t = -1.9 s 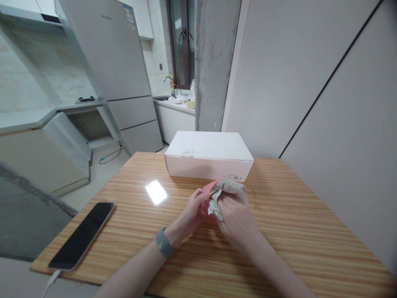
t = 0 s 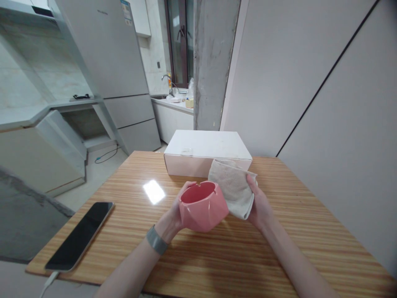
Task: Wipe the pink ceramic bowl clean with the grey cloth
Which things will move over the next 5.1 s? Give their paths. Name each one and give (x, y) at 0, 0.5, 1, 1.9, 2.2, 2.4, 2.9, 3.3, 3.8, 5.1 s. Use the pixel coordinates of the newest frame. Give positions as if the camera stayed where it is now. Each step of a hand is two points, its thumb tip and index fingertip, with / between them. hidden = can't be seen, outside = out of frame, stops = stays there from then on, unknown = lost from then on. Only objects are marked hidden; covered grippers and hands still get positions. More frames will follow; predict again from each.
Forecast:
pink ceramic bowl: (203, 206) (205, 203) (206, 201) (214, 192) (212, 191) (219, 191) (214, 192) (217, 188) (220, 192) (217, 192)
grey cloth: (233, 187) (228, 186) (228, 190) (236, 187) (238, 184) stops
right hand: (243, 177)/(232, 174) (225, 188)/(218, 188) (230, 185)/(219, 184) (236, 183)/(227, 180) unknown

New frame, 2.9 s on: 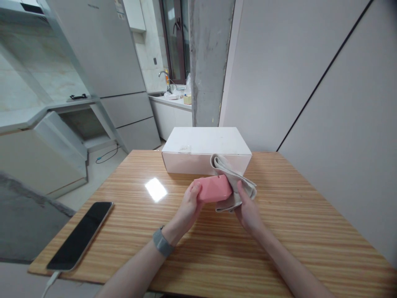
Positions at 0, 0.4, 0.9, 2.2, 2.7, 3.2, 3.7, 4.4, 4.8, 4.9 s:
left hand: (199, 181)/(208, 179) (201, 180)/(214, 178) (207, 188)/(209, 177) (206, 188)/(210, 178) (205, 183)/(214, 179) (206, 191)/(210, 179) (206, 186)/(208, 177) (204, 188)/(206, 174) (202, 183)/(203, 175) (201, 183)/(206, 177)

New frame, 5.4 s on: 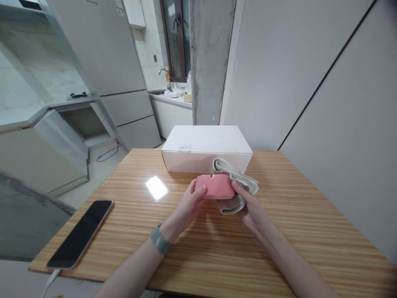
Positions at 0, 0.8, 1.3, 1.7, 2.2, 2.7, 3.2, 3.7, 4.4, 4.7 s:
left hand: (206, 185)/(209, 178) (209, 186)/(204, 175) (206, 187)/(210, 178) (207, 188)/(207, 180) (199, 179)/(203, 173) (204, 188)/(212, 177) (209, 189)/(201, 171) (208, 191)/(204, 171) (208, 190)/(200, 171) (204, 184)/(205, 172)
right hand: (232, 179)/(229, 174) (239, 179)/(229, 178) (242, 174)/(233, 172) (244, 175)/(234, 173) (245, 176)/(237, 174) (239, 175)/(227, 174) (239, 183)/(233, 179) (241, 178)/(234, 173) (240, 182)/(233, 179) (244, 178)/(237, 176)

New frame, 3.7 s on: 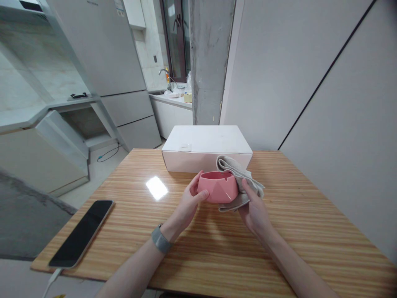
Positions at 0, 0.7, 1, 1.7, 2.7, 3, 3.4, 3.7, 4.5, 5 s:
grey cloth: (241, 180) (234, 185) (238, 182) (239, 183) (243, 182) (239, 184) (236, 183) (244, 180) (240, 182) (239, 186)
left hand: (208, 190)/(204, 171) (208, 190)/(200, 171) (205, 183)/(206, 172) (208, 187)/(209, 177) (204, 192)/(211, 177) (211, 194)/(209, 176) (214, 193)/(205, 174) (207, 187)/(204, 173) (207, 186)/(209, 177) (209, 193)/(211, 175)
right hand: (241, 178)/(234, 173) (240, 182)/(234, 179) (244, 178)/(237, 175) (245, 177)/(237, 174) (251, 176)/(240, 173) (245, 178)/(235, 175) (242, 179)/(234, 175) (250, 174)/(238, 170) (246, 177)/(239, 174) (244, 177)/(233, 175)

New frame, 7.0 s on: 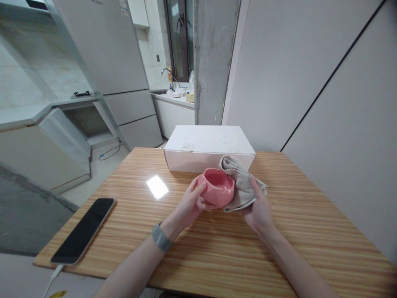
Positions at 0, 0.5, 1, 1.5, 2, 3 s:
pink ceramic bowl: (217, 188) (217, 191) (217, 192) (224, 205) (215, 194) (219, 195)
grey cloth: (243, 183) (237, 183) (236, 183) (235, 183) (233, 182) (233, 179)
left hand: (206, 183)/(209, 175) (211, 188)/(204, 179) (210, 186)/(208, 179) (209, 187)/(217, 193) (202, 181)/(204, 184) (205, 185)/(208, 191)
right hand: (249, 176)/(238, 172) (237, 177)/(229, 175) (237, 180)/(231, 176) (237, 178)/(234, 180) (234, 185)/(230, 179) (235, 184)/(233, 182)

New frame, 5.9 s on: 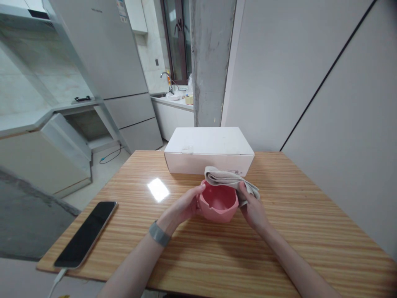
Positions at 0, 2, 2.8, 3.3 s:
left hand: (205, 187)/(211, 189) (210, 189)/(214, 198) (227, 213)/(214, 176) (216, 195)/(212, 183)
right hand: (239, 181)/(230, 180) (240, 179)/(234, 182) (239, 179)/(230, 178) (246, 174)/(236, 173)

